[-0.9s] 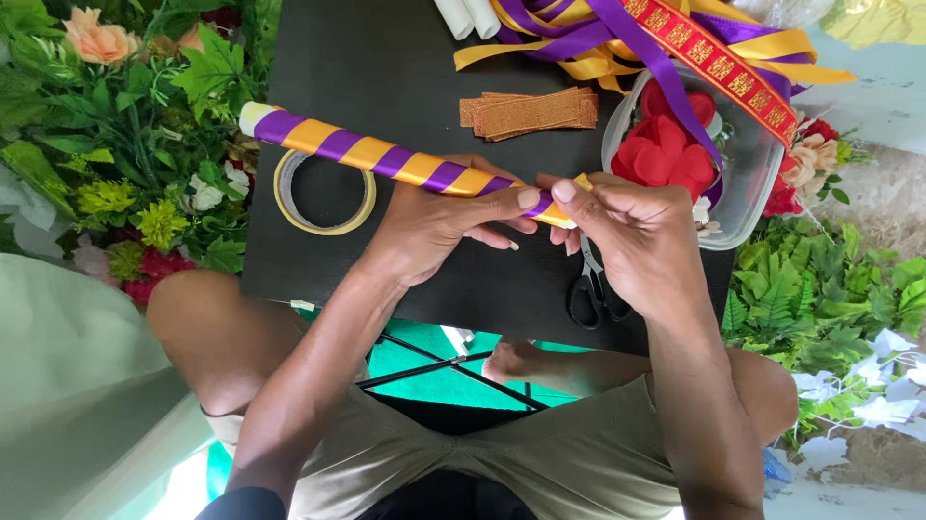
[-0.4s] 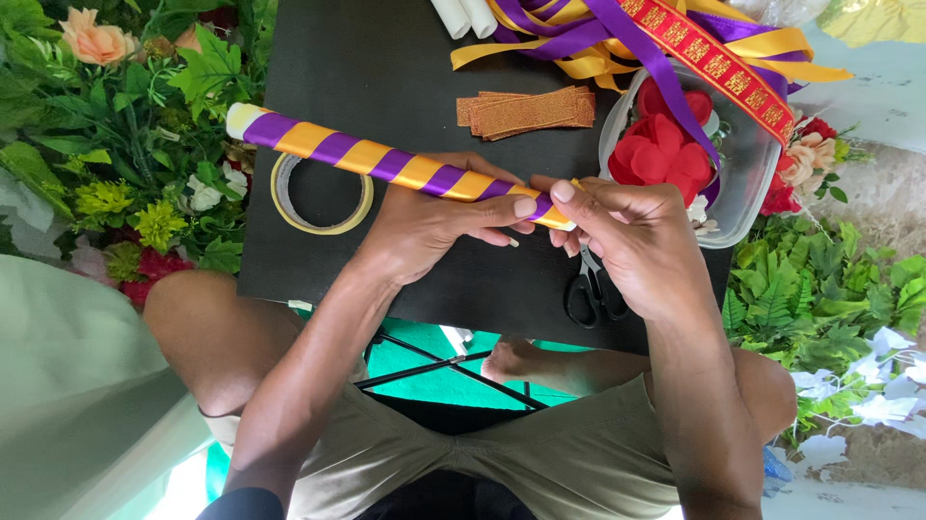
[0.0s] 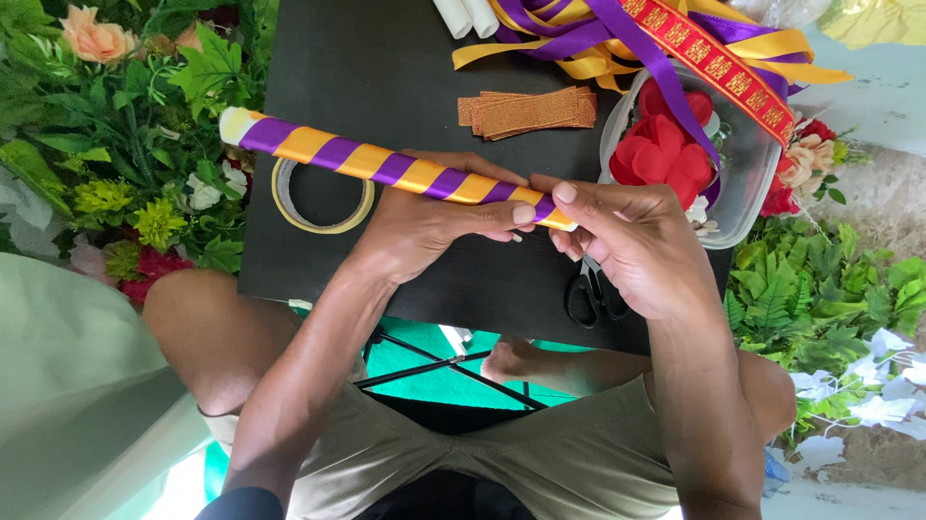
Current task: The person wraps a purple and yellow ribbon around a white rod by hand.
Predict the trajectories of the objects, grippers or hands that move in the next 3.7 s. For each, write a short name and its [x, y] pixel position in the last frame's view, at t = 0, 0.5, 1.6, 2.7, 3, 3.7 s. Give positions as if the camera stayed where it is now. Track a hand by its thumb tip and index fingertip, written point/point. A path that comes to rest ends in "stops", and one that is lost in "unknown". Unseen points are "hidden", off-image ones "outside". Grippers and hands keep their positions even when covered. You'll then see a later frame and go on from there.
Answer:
rod wrapped in purple and yellow ribbon: [399, 170] [390, 173] [398, 221] [393, 209] [325, 184] [200, 169]
left hand: [533, 223]/[530, 180] [524, 228]/[523, 191] [521, 254]/[512, 214] [530, 239]/[506, 227] [476, 196]/[443, 191] [338, 135]/[319, 144]
right hand: [560, 194]/[538, 181] [555, 208]/[524, 195] [525, 240]/[513, 204] [530, 214]/[509, 192] [532, 207]/[529, 195] [346, 296]/[340, 307]

